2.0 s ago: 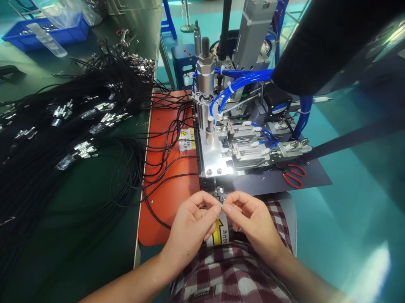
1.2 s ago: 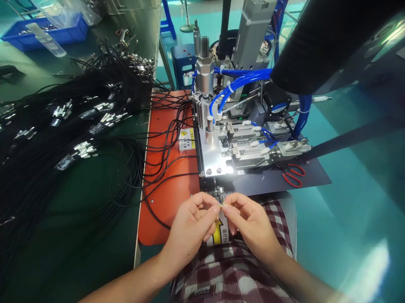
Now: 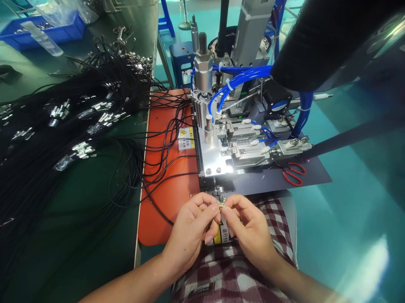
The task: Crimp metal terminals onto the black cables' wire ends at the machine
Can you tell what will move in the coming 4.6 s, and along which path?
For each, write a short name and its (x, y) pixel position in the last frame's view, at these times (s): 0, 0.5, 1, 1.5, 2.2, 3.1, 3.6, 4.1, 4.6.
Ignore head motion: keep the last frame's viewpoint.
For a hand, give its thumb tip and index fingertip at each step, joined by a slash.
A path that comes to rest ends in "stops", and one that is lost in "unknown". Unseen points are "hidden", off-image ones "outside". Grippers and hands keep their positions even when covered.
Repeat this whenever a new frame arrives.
black cable with stripped wire ends: (155, 207) (156, 207) (157, 208) (158, 208) (158, 207) (155, 226) (156, 220) (155, 213) (155, 213)
left hand: (222, 203)/(219, 208) (222, 202)/(218, 208) (223, 205)/(220, 212) (221, 205)/(219, 210) (218, 202)/(217, 208) (224, 214)/(225, 221) (212, 201)/(221, 202) (208, 197)/(221, 191) (206, 197)/(220, 191)
right hand: (222, 206)/(225, 213) (222, 206)/(224, 213) (222, 207)/(227, 213) (222, 208)/(225, 212) (223, 211)/(225, 216) (230, 208)/(232, 219) (226, 190)/(232, 200) (224, 185)/(229, 195) (223, 184)/(228, 195)

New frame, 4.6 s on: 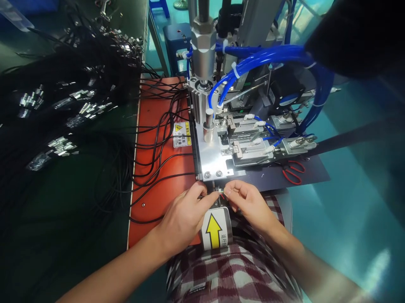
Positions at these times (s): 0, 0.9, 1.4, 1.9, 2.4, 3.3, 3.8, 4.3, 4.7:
right hand: (222, 188)/(227, 198) (225, 189)/(227, 197) (224, 189)/(224, 193) (227, 186)/(227, 193) (223, 189)/(225, 196) (224, 188)/(226, 196) (224, 188)/(227, 195) (223, 186)/(225, 197) (224, 197)/(224, 201)

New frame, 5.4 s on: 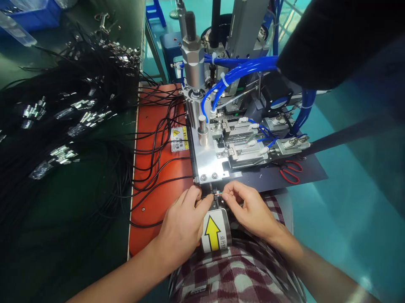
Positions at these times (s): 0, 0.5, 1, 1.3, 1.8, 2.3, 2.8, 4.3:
black cable with stripped wire ends: (146, 226) (145, 226) (146, 226) (146, 226) (146, 216) (147, 199) (147, 199) (146, 204)
left hand: (200, 208)/(212, 198) (202, 209)/(214, 198) (203, 208)/(213, 198) (202, 209)/(212, 196) (189, 232)/(188, 203) (181, 228)/(187, 202) stops
right hand: (224, 194)/(225, 200) (220, 189)/(220, 193) (222, 189)/(223, 197) (219, 189)/(224, 197) (220, 189)/(224, 198) (224, 188)/(226, 198) (230, 187)/(226, 197) (226, 202)/(218, 196)

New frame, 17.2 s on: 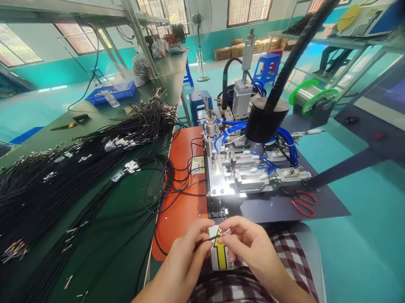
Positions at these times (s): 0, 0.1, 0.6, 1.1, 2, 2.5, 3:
black cable with stripped wire ends: (158, 245) (158, 245) (164, 235) (164, 231) stops
left hand: (213, 245)/(220, 225) (219, 241)/(225, 228) (227, 226)/(230, 234) (225, 221)/(231, 217) (225, 221)/(222, 232) (225, 220)/(222, 233) (232, 236)/(229, 242)
right hand: (219, 233)/(220, 234) (224, 232)/(225, 238) (241, 218)/(235, 224) (232, 219)/(233, 230) (227, 229)/(230, 237) (229, 223)/(232, 234) (229, 226)/(235, 237)

